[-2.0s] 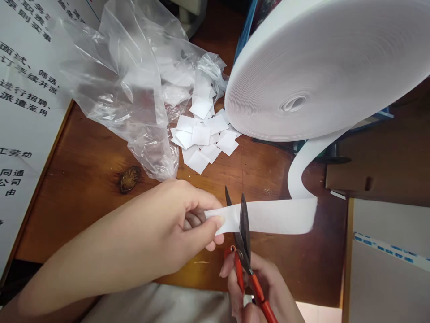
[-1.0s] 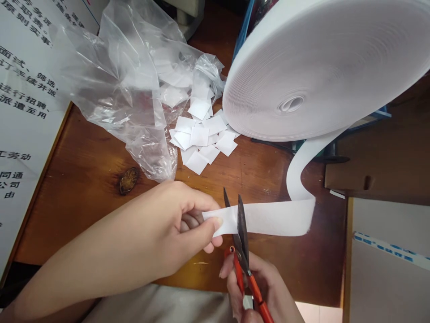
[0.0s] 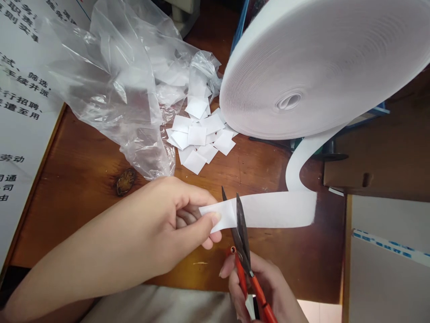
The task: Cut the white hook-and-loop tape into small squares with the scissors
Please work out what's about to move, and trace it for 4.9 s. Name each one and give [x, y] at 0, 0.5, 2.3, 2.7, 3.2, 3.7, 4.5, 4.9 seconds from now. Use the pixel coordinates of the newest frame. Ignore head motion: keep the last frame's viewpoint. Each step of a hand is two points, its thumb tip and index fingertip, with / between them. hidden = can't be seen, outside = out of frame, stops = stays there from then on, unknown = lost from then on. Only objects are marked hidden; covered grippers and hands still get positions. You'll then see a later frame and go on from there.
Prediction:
left hand: [217, 214]/[212, 248] [210, 223]/[211, 249] unknown

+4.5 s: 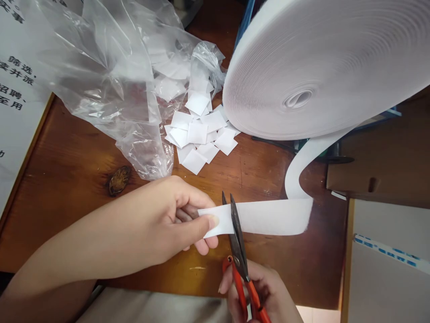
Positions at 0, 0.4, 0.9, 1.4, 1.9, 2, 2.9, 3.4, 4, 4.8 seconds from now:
red-handled scissors: [242, 268] [241, 268] [237, 264] [227, 244] [234, 242] stops
white hook-and-loop tape strip: [279, 217] [279, 219] [285, 201] [285, 201] [285, 201] [285, 201] [259, 216] [269, 221] [264, 221] [261, 226]
small white tape square: [216, 221] [216, 220] [214, 219] [181, 213] [192, 223] [189, 204] [187, 125] stops
small white tape square: hidden hidden hidden hidden [229, 247] [242, 231] [278, 215] [241, 209] [235, 212] [234, 216]
left hand: [217, 221]/[213, 253] [214, 221]/[215, 251] [215, 219]/[211, 251] [182, 215]/[181, 240] [218, 244]/[180, 250] [214, 215]/[183, 228] [238, 204]/[228, 203] [224, 216]/[253, 215] [232, 227]/[248, 219] [236, 216]/[254, 220]
right hand: outside/[221, 297] outside/[222, 297] [226, 322]/[223, 301] [243, 258]/[237, 240] [244, 240]/[239, 238] [256, 224]/[248, 238] [285, 213]/[288, 223] [249, 208]/[244, 210] [245, 209]/[244, 214] [243, 214]/[243, 227]

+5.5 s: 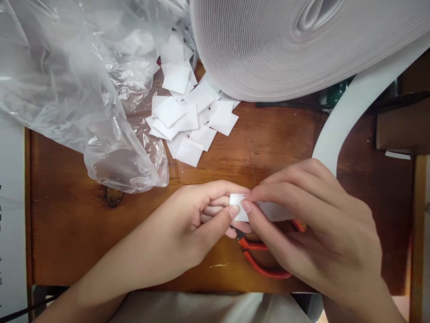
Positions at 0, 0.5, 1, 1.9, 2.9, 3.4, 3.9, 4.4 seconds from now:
white hook-and-loop tape strip: [277, 212] [293, 214] [297, 216] [301, 184] [305, 190] [357, 239] [349, 251] [331, 220]
small white tape square: [240, 206] [248, 217] [247, 212] [239, 258] [217, 210] [229, 230] [236, 238] [224, 226]
left hand: [250, 209]/[270, 203] [250, 200]/[264, 195] [252, 211]/[264, 224] [251, 274]/[243, 295] [223, 210]/[208, 243] [239, 232]/[222, 262] [246, 247]/[225, 282] [229, 231]/[209, 263]
right hand: [250, 197]/[254, 214] [257, 202]/[256, 218] [264, 205]/[261, 218] [251, 247]/[263, 274] [288, 267]/[267, 249] [248, 270]/[246, 262] [239, 247]/[245, 272] [264, 256]/[270, 278]

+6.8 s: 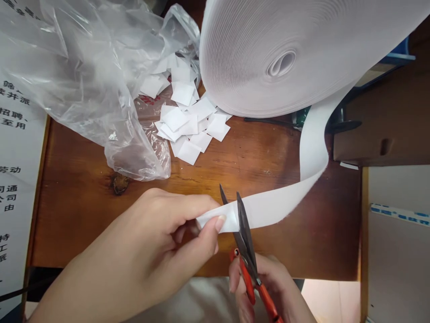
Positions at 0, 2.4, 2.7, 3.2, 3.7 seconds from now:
red-handled scissors: [249, 261] [244, 258] [242, 258] stops
small white tape square: [219, 219] [214, 214] [213, 215] [212, 213] [211, 211]
left hand: [216, 221]/[202, 252] [215, 210]/[193, 252] [215, 211]/[195, 252] [217, 216]/[198, 251] [215, 219]/[194, 246]
right hand: [238, 288]/[229, 295] [248, 317]/[226, 295] outside/[226, 297] [251, 321]/[225, 298] [216, 307]/[224, 294]

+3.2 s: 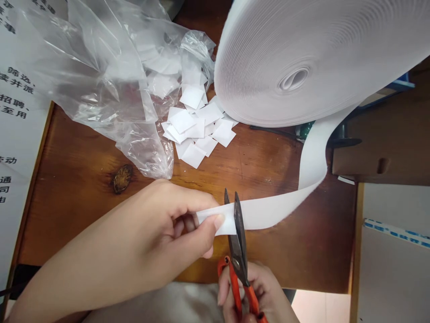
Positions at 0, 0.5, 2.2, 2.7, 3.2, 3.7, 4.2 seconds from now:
red-handled scissors: [240, 266] [239, 263] hidden [242, 227] [253, 220] stops
white hook-and-loop tape strip: [282, 206] [282, 205] [281, 177] stops
small white tape square: [216, 220] [215, 218] [193, 202] [187, 202] [211, 215] [213, 206] [224, 194]
small white tape square: hidden hidden hidden [201, 203] [225, 217] [216, 217] [240, 194]
left hand: [222, 224]/[200, 258] [219, 227]/[197, 253] [199, 211]/[183, 242] [201, 208]/[188, 229] [218, 229]/[202, 243] [219, 194]/[217, 238] [218, 180]/[241, 175]
right hand: outside/[221, 307] [212, 316]/[219, 302] unknown

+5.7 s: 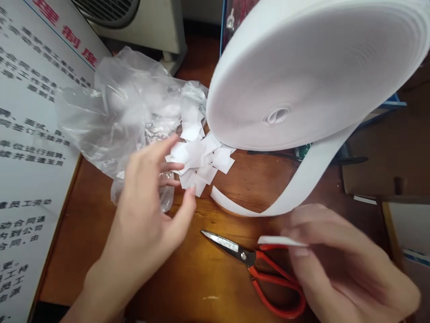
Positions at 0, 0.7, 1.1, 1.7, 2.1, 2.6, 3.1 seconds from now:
white hook-and-loop tape strip: [289, 199] [275, 220] [293, 209] [293, 202] [294, 202] [296, 198] [287, 195]
small white tape square: hidden [271, 239] [243, 235] [239, 237] [238, 234] [238, 233] [242, 243]
left hand: [193, 188]/[186, 141] [236, 225]/[230, 231] [234, 235]/[254, 237] [234, 233]/[256, 238] [238, 231]/[247, 244] [236, 230]/[246, 233] [248, 251]/[261, 258]

